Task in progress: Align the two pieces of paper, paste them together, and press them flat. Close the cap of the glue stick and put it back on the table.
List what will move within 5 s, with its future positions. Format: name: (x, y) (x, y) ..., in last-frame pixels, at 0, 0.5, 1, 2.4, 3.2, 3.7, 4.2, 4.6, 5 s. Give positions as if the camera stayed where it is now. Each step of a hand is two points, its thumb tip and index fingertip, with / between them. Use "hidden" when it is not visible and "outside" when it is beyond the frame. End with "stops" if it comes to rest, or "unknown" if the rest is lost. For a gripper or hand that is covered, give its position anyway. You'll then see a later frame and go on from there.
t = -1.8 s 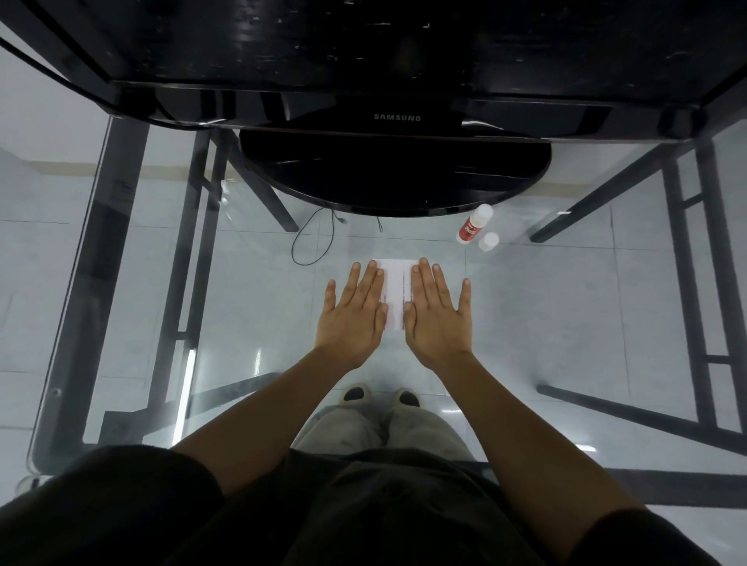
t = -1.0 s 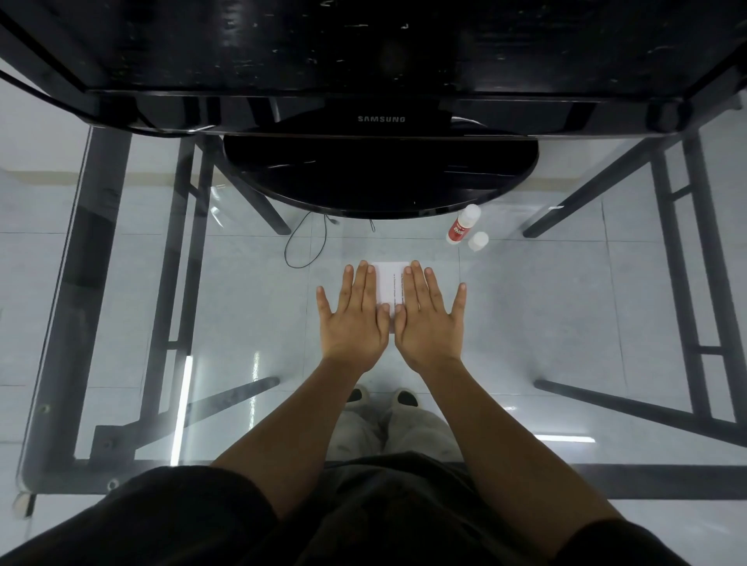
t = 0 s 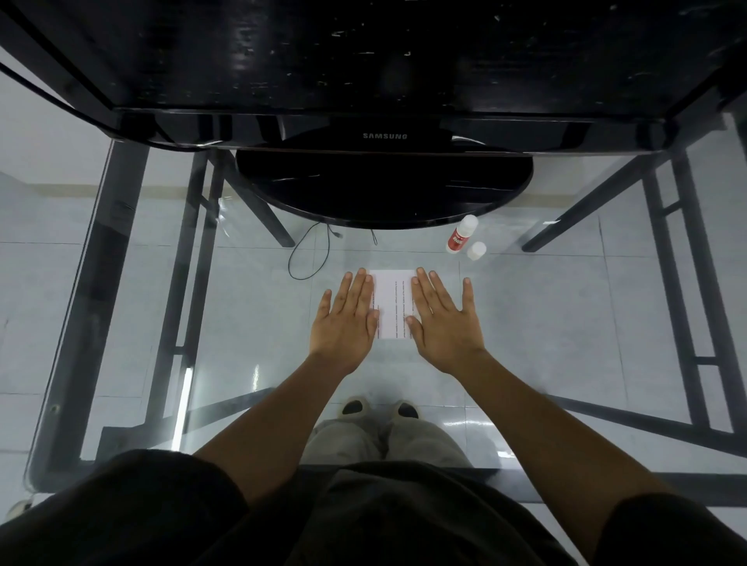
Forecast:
red and white glue stick: (461, 235) (461, 235) (461, 235) (418, 191) (442, 211) (443, 211) (448, 205) (445, 203) (434, 212)
left hand: (374, 310)/(363, 273) (375, 306)/(363, 273) (395, 274)/(384, 243) (421, 216)/(410, 200) (428, 256)/(403, 242) (397, 229)/(416, 254) (413, 228)/(423, 239) (411, 213)/(415, 225) (390, 220)/(409, 268)
right hand: (406, 317)/(415, 274) (404, 311)/(416, 274) (439, 305)/(458, 275) (470, 194)/(475, 175) (452, 186)/(442, 198) (453, 187)/(439, 196) (468, 177)/(451, 192) (467, 179)/(448, 192) (456, 181)/(440, 199)

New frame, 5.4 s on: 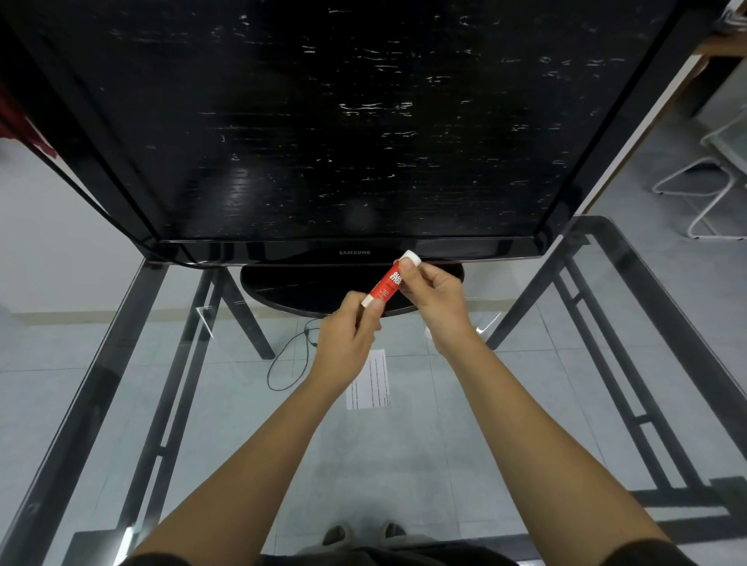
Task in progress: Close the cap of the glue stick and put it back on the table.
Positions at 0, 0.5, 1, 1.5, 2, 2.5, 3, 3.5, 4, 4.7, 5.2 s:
red and white glue stick: (390, 281) (386, 288) (387, 289) (378, 287) (385, 284) (387, 283) (391, 282) (390, 280) (389, 289) (403, 334) (406, 339)
white glue stick cap: (427, 334) (427, 334) (427, 334) (423, 297) (419, 257) (418, 251) (421, 256) (416, 258) (415, 267) (407, 325) (410, 329)
left hand: (377, 298)/(377, 310) (364, 285)/(376, 313) (380, 318)/(367, 293) (373, 314)/(360, 291) (379, 313)/(366, 289) (380, 313)/(366, 284) (382, 312)/(367, 281) (383, 312)/(368, 280) (382, 319)/(367, 290) (336, 357)/(324, 336) (333, 355)/(320, 330)
right hand: (402, 263)/(392, 273) (398, 269)/(390, 279) (424, 276)/(420, 272) (431, 335)/(432, 322) (425, 259)/(423, 247) (424, 254)/(420, 240) (425, 261)/(422, 245) (420, 261)/(417, 246) (404, 276)/(397, 274) (400, 335)/(400, 332) (400, 347)/(413, 320)

